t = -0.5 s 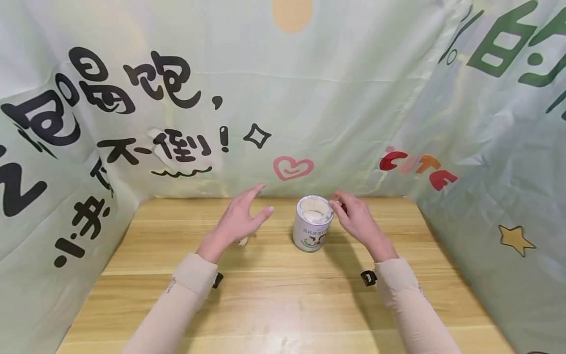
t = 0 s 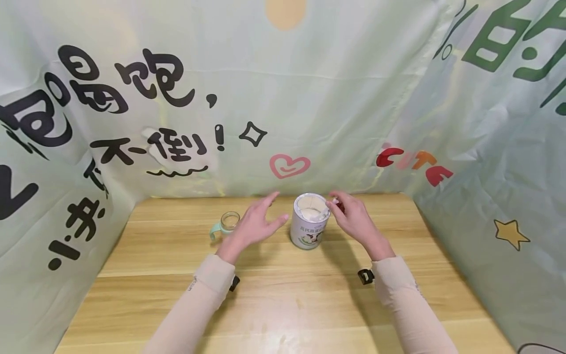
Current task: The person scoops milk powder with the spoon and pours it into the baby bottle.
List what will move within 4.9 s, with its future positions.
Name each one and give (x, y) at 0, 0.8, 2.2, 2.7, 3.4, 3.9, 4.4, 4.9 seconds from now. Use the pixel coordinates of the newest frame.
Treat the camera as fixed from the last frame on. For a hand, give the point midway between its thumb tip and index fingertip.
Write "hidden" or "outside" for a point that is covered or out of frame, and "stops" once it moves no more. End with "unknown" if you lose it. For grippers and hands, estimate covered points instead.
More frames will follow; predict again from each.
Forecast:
left hand: (288, 203) (305, 205) (309, 207) stops
right hand: (332, 202) (330, 202) (324, 202) (323, 207) (322, 207) (322, 207) (330, 199) (338, 195)

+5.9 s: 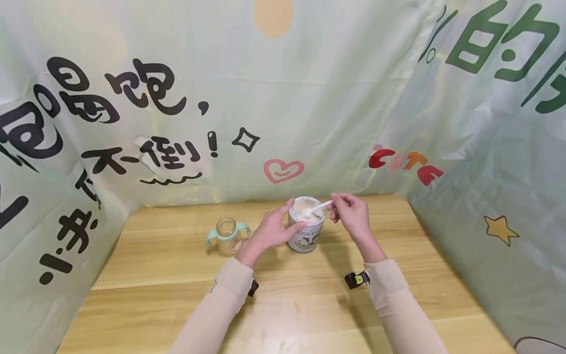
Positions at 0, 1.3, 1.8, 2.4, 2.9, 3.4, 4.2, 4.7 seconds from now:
white plastic measuring spoon: (318, 207) (294, 195) (275, 198) (253, 204) (241, 209) (236, 213) stops
left hand: (304, 210) (272, 201) (252, 208) (236, 216) (231, 222) stops
right hand: (336, 196) (313, 184) (293, 187) (271, 193) (257, 199) (250, 203) (247, 206) (246, 210)

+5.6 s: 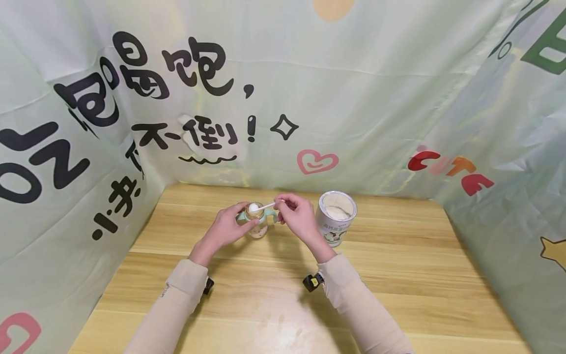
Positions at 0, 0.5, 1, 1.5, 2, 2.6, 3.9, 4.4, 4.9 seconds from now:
white plastic measuring spoon: (265, 206) (265, 206) (265, 205) (265, 205) (266, 205) (267, 208) (276, 198) (294, 192) (316, 189)
left hand: (260, 213) (258, 212) (259, 212) (259, 213) (259, 212) (259, 213) (263, 209) (274, 202) (289, 200)
right hand: (280, 203) (280, 204) (281, 204) (280, 201) (280, 201) (282, 207) (293, 193) (311, 188) (336, 185)

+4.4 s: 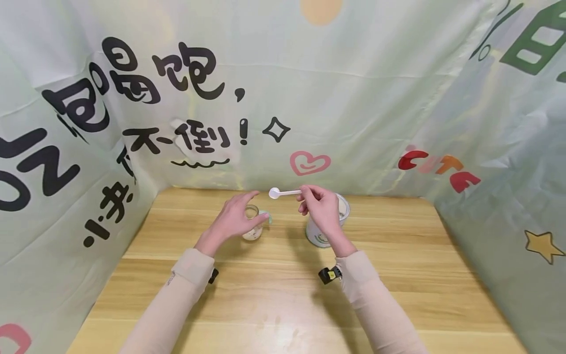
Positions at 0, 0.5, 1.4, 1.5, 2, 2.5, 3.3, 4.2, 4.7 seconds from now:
white plastic measuring spoon: (287, 193) (308, 190) (337, 193) (338, 193) (340, 199) (339, 202) (336, 206) stops
left hand: (268, 204) (282, 201) (311, 197) (314, 197) (325, 198) (330, 203) stops
right hand: (304, 189) (328, 186) (358, 191) (359, 192) (360, 196) (355, 198) (346, 203) (341, 206) (342, 206)

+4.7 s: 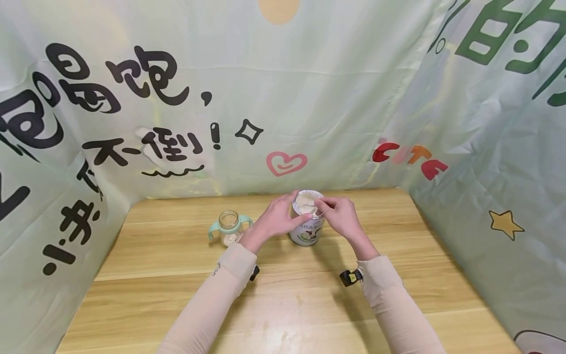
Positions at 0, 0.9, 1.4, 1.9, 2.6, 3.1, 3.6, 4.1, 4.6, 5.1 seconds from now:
white plastic measuring spoon: (314, 207) (314, 208) (315, 203) (317, 202) (319, 200) (319, 197) (310, 193) (295, 194) (279, 195) (261, 197)
left hand: (309, 203) (309, 203) (309, 203) (309, 203) (309, 203) (308, 202) (299, 200) (279, 198) (262, 203) (246, 207)
right hand: (321, 204) (320, 203) (330, 196) (334, 196) (339, 195) (341, 192) (332, 188) (316, 187) (300, 189) (282, 189)

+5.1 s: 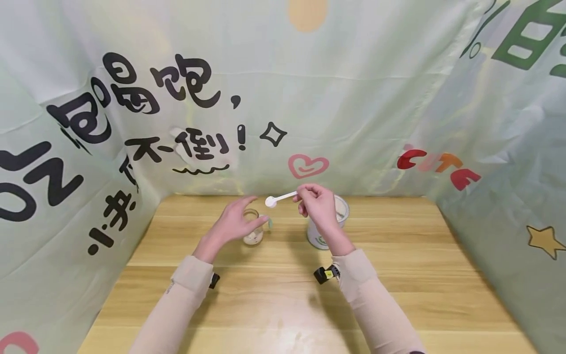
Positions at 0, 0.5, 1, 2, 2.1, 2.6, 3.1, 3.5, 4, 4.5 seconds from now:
white plastic measuring spoon: (282, 198) (273, 200) (264, 204) (260, 208) stops
left hand: (267, 207) (260, 213) (255, 218) stops
right hand: (302, 190) (291, 193) (281, 197) (274, 203) (274, 203) (275, 205) stops

